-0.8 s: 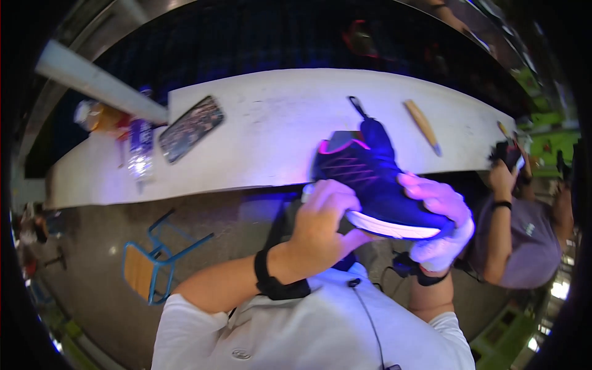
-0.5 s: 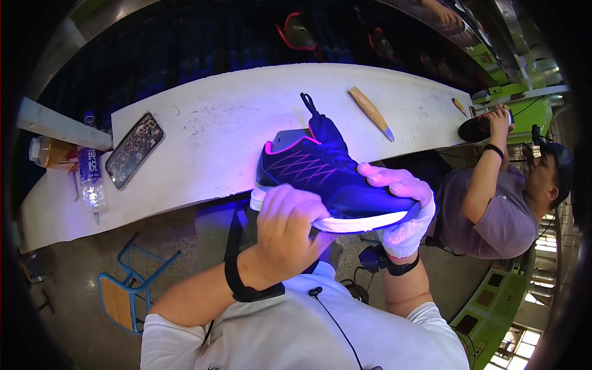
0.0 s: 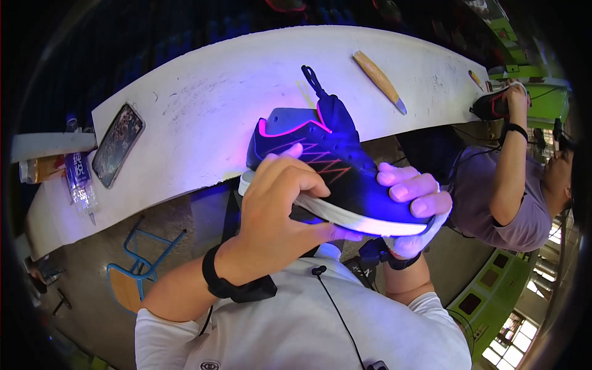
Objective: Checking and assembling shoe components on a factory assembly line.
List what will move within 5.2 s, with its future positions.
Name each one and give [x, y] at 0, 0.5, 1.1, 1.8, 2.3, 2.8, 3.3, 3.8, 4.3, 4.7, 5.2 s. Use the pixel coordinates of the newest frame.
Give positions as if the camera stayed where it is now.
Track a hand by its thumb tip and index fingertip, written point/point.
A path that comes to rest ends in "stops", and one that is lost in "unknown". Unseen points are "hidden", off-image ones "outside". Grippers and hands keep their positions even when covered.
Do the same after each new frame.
black and pink sneaker with white sole: [331, 178] [313, 142] [259, 118] [252, 107] [268, 75] [401, 159] [296, 197] [212, 193] [433, 108] hidden hidden
left hand: [339, 226]/[318, 195] [286, 177]/[283, 153] [225, 187]/[203, 85] [245, 173]/[196, 90] [282, 126]/[222, 49] [363, 208]/[343, 129] [259, 259]/[308, 161] [230, 246]/[187, 201] [346, 322]/outside [261, 242]/[225, 198] [195, 173]/[164, 143]
right hand: [386, 254]/[416, 208] [359, 181]/[368, 157] [346, 77]/[305, 91] [404, 11]/[335, 5] outside/[233, 6] [491, 167]/[394, 80] [313, 289]/[346, 175] [246, 229]/[244, 140] [468, 124]/[453, 92] unknown

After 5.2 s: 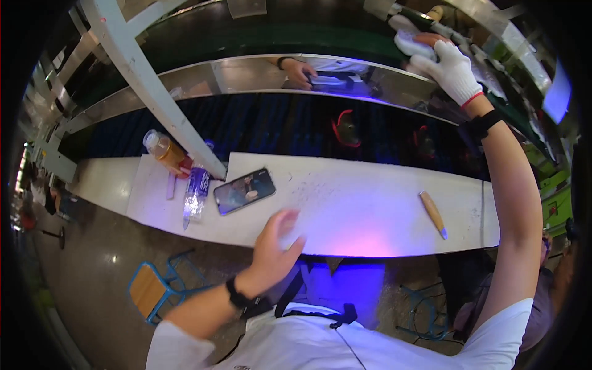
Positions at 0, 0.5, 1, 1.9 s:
black and pink shoe upper on last: [346, 129] [344, 122] [357, 209] [365, 190]
white and black shoe sole: [412, 42] [404, 38] [406, 39] [438, 249]
left hand: [301, 240]/[290, 211] [351, 131]/[323, 127] [340, 210]/[340, 199] [394, 200]/[379, 190]
right hand: [418, 56]/[421, 37] [427, 46]/[428, 46] [423, 53]/[421, 48] [473, 258]/[479, 243]

